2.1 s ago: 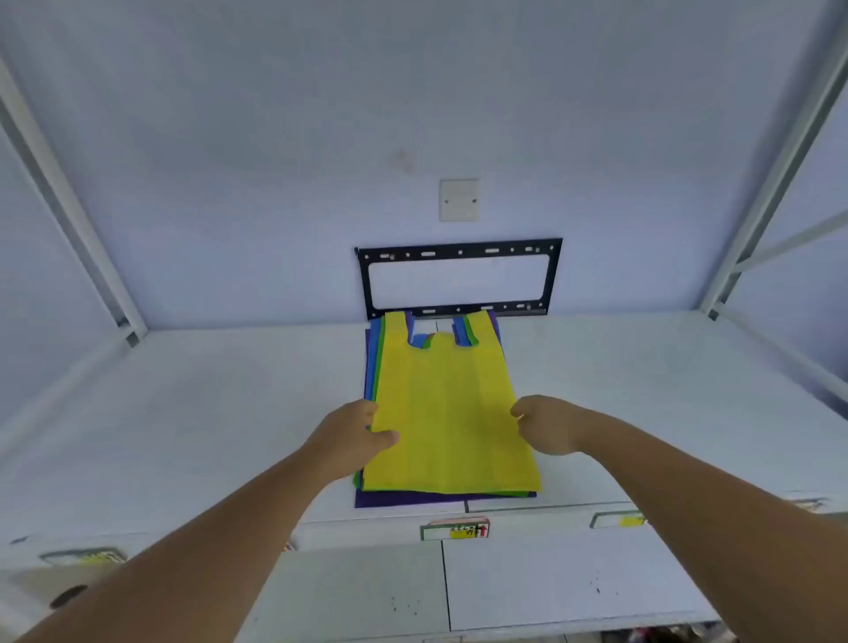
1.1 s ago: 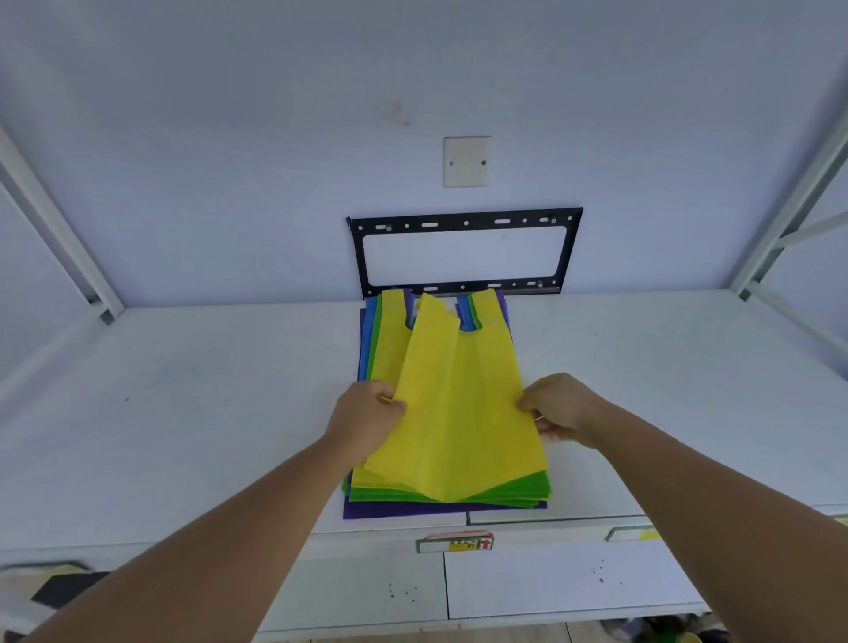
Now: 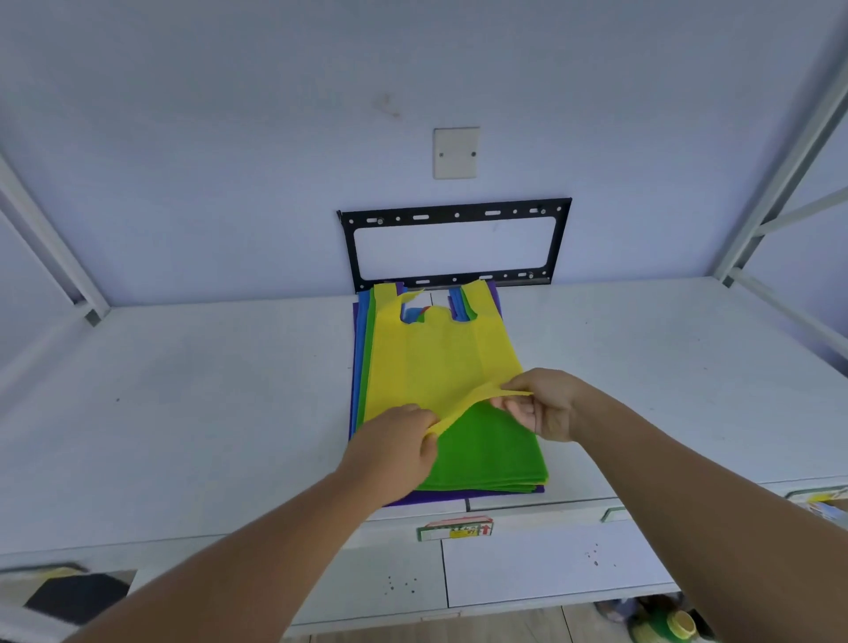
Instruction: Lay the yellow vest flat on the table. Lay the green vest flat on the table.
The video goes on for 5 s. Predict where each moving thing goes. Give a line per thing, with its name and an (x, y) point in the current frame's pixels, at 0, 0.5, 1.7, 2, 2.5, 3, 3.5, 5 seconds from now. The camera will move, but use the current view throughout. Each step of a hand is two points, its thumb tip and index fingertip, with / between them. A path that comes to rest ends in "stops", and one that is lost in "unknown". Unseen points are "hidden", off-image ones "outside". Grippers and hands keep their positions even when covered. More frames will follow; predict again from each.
yellow vest-style bag: (440, 369) (444, 366) (137, 312) (130, 420) (122, 424) (105, 415) stops
green vest-style bag: (477, 448) (477, 448) (477, 448) (477, 448) (477, 448) (477, 448) (439, 400) (477, 390)
left hand: (435, 431)/(437, 424) (357, 367)/(393, 428) outside outside outside (201, 393)/(212, 399) (383, 429)/(359, 445) (372, 403)/(388, 392)
right hand: (499, 391)/(493, 395) (518, 403)/(514, 409) (160, 331)/(155, 333) (139, 454)/(151, 458) (128, 455)/(127, 469) (344, 381)/(349, 396) (526, 398)/(531, 409) (532, 402)/(540, 422)

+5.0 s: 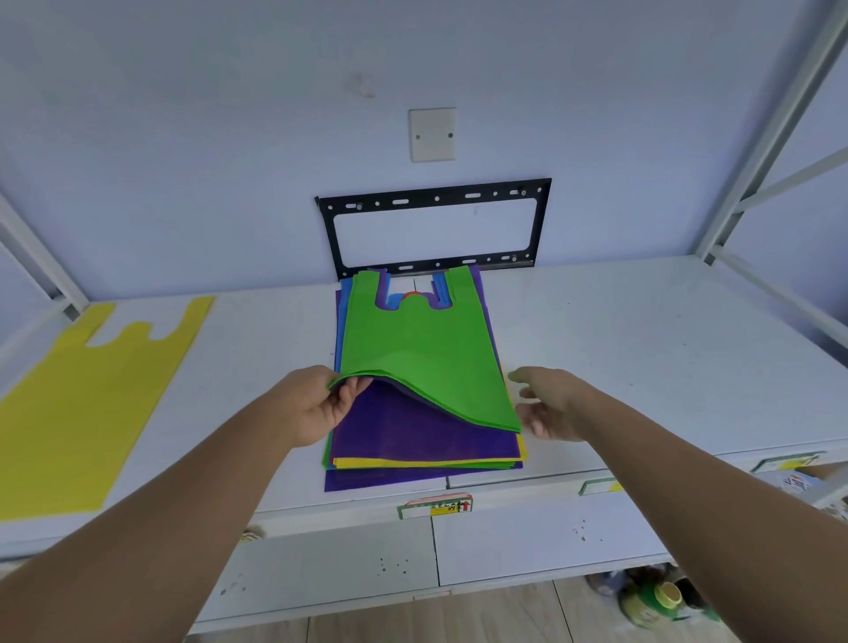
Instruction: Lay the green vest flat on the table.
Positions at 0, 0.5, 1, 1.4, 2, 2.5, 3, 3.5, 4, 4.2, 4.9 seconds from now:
green vest-style bag: (424, 355) (421, 372) (415, 370) (417, 366) (414, 366) (412, 367) (422, 353) (384, 305) (236, 254) (238, 366) (245, 411)
purple vest-style bag: (404, 431) (367, 452) (414, 377) stops
left hand: (351, 386)/(366, 374) (350, 402)/(347, 406) (488, 429)/(476, 427) (498, 429)/(490, 419) (477, 410)/(470, 426) (470, 400)/(477, 469) (361, 385)/(368, 405) (300, 307)/(317, 313) (92, 245)/(104, 228) (131, 419)/(135, 412) (151, 434)/(149, 424)
right hand: (511, 381)/(519, 400) (499, 405)/(513, 414) (487, 396)/(493, 414) (500, 420)/(493, 426) (499, 417)/(499, 429) (485, 406)/(476, 412) (490, 394)/(482, 402) (428, 267)/(422, 268) (301, 246)/(287, 236) (288, 402)/(285, 408) (342, 384)/(359, 408)

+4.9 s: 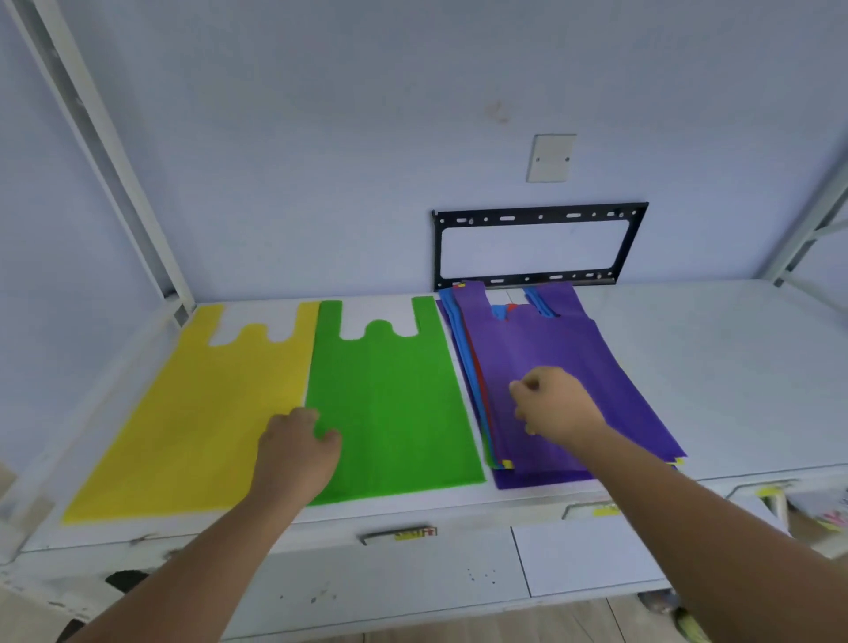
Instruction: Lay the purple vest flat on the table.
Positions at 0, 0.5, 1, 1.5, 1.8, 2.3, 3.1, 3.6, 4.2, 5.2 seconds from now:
purple vest-style bag: (563, 371) (563, 371) (565, 379) (565, 377) (563, 379) (564, 376) (564, 350) (576, 383) (654, 258) (724, 375)
left hand: (333, 428)/(319, 420) (632, 450)/(610, 421) (662, 461)/(634, 424) (649, 440)/(630, 429) (642, 433)/(626, 433) (569, 416)/(555, 405) (594, 398)/(617, 486) (549, 417)/(542, 419) (624, 234)/(632, 235) (670, 400)/(662, 395)
right hand: (514, 386)/(525, 410) (675, 414)/(670, 423) (673, 419)/(666, 427) (686, 423)/(674, 432) (675, 424)/(662, 437) (635, 409)/(624, 420) (632, 368)/(630, 371) (651, 411)/(648, 420) (735, 228)/(709, 234) (792, 403)/(784, 414)

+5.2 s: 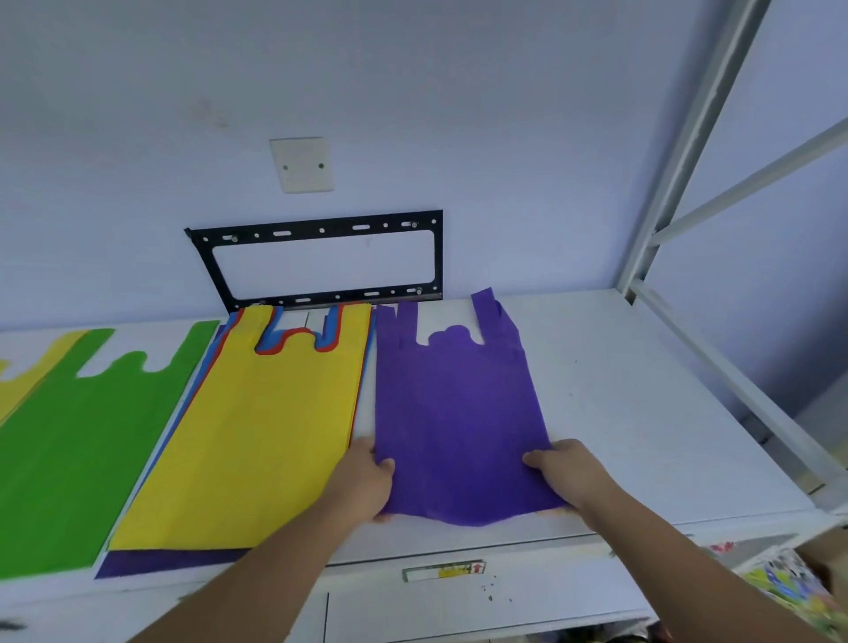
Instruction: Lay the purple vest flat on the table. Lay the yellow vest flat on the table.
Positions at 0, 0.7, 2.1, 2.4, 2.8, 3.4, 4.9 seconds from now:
purple vest-style bag: (460, 422) (464, 424) (438, 431) stops
yellow vest-style bag: (265, 431) (265, 431) (284, 429) (275, 431) (264, 422) (262, 414) (188, 281)
left hand: (387, 453)/(389, 445) (390, 452)/(385, 461) (154, 504)/(151, 484) (204, 544)/(212, 504) (256, 512)/(260, 512) (248, 496)/(217, 527) outside
right hand: (528, 457)/(525, 468) (534, 447)/(553, 440) (342, 477)/(354, 465) (327, 485)/(326, 497) (322, 477)/(307, 486) (327, 447)/(332, 480) (188, 243)/(187, 235)

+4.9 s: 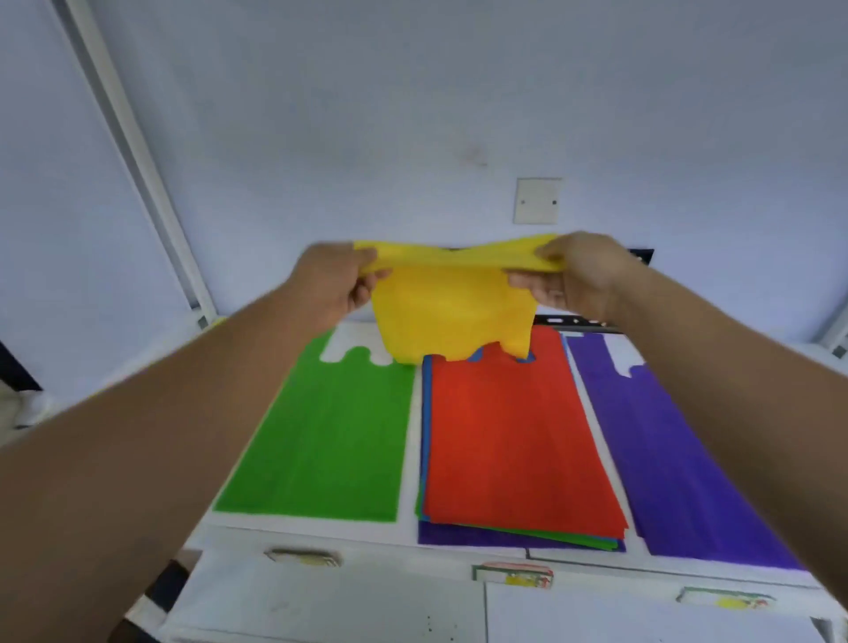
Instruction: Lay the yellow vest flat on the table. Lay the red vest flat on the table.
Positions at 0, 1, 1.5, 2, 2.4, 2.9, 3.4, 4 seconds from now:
yellow vest-style bag: (453, 292) (242, 385) (224, 249) (224, 404) (216, 410) (206, 405) stops
left hand: (374, 258)/(373, 256) (115, 420)/(124, 412) (80, 236)/(93, 225) (96, 430)/(106, 429) (90, 438)/(88, 445) (276, 420)/(281, 431) (453, 468)/(448, 462) (457, 465)/(460, 463)
right hand: (539, 260)/(536, 254) (238, 407)/(240, 401) (219, 240)/(214, 226) (215, 444)/(219, 451) (202, 452)/(204, 462) (391, 451)/(389, 471) (606, 477)/(607, 467) (607, 468)/(614, 484)

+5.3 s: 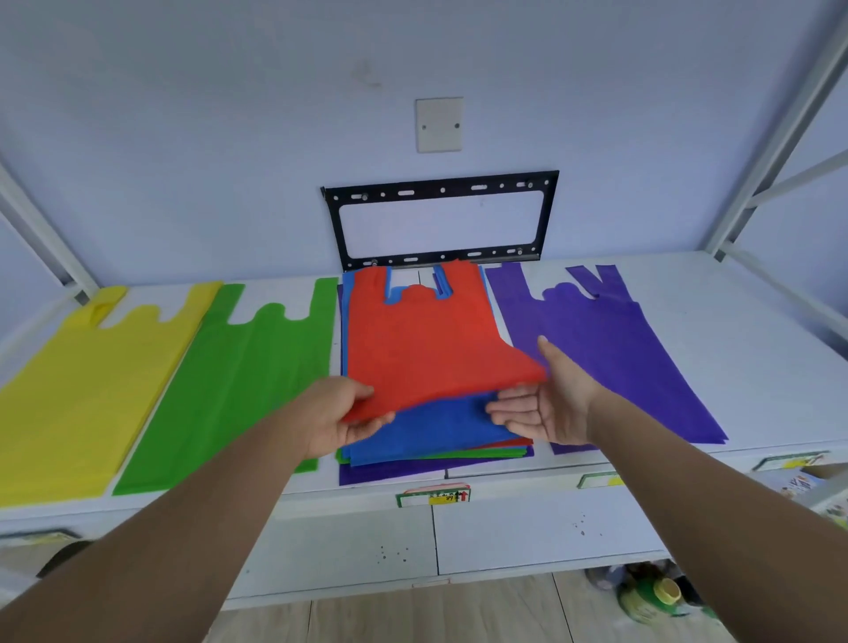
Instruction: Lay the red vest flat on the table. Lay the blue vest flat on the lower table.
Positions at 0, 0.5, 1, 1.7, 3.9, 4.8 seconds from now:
red vest-style bag: (431, 347) (468, 308) (730, 161) (783, 340) (736, 346) (736, 346)
blue vest-style bag: (437, 427) (437, 427) (437, 427) (437, 427) (412, 363) (416, 371)
left hand: (375, 393)/(382, 399) (400, 310)/(413, 320) (684, 99)/(692, 97) (730, 384)/(730, 388) (324, 413)/(335, 408) (344, 396)/(347, 415)
right hand: (533, 338)/(495, 400) (541, 301)/(527, 310) (844, 103)/(816, 116) outside (501, 386)/(504, 384) (481, 389)/(484, 400)

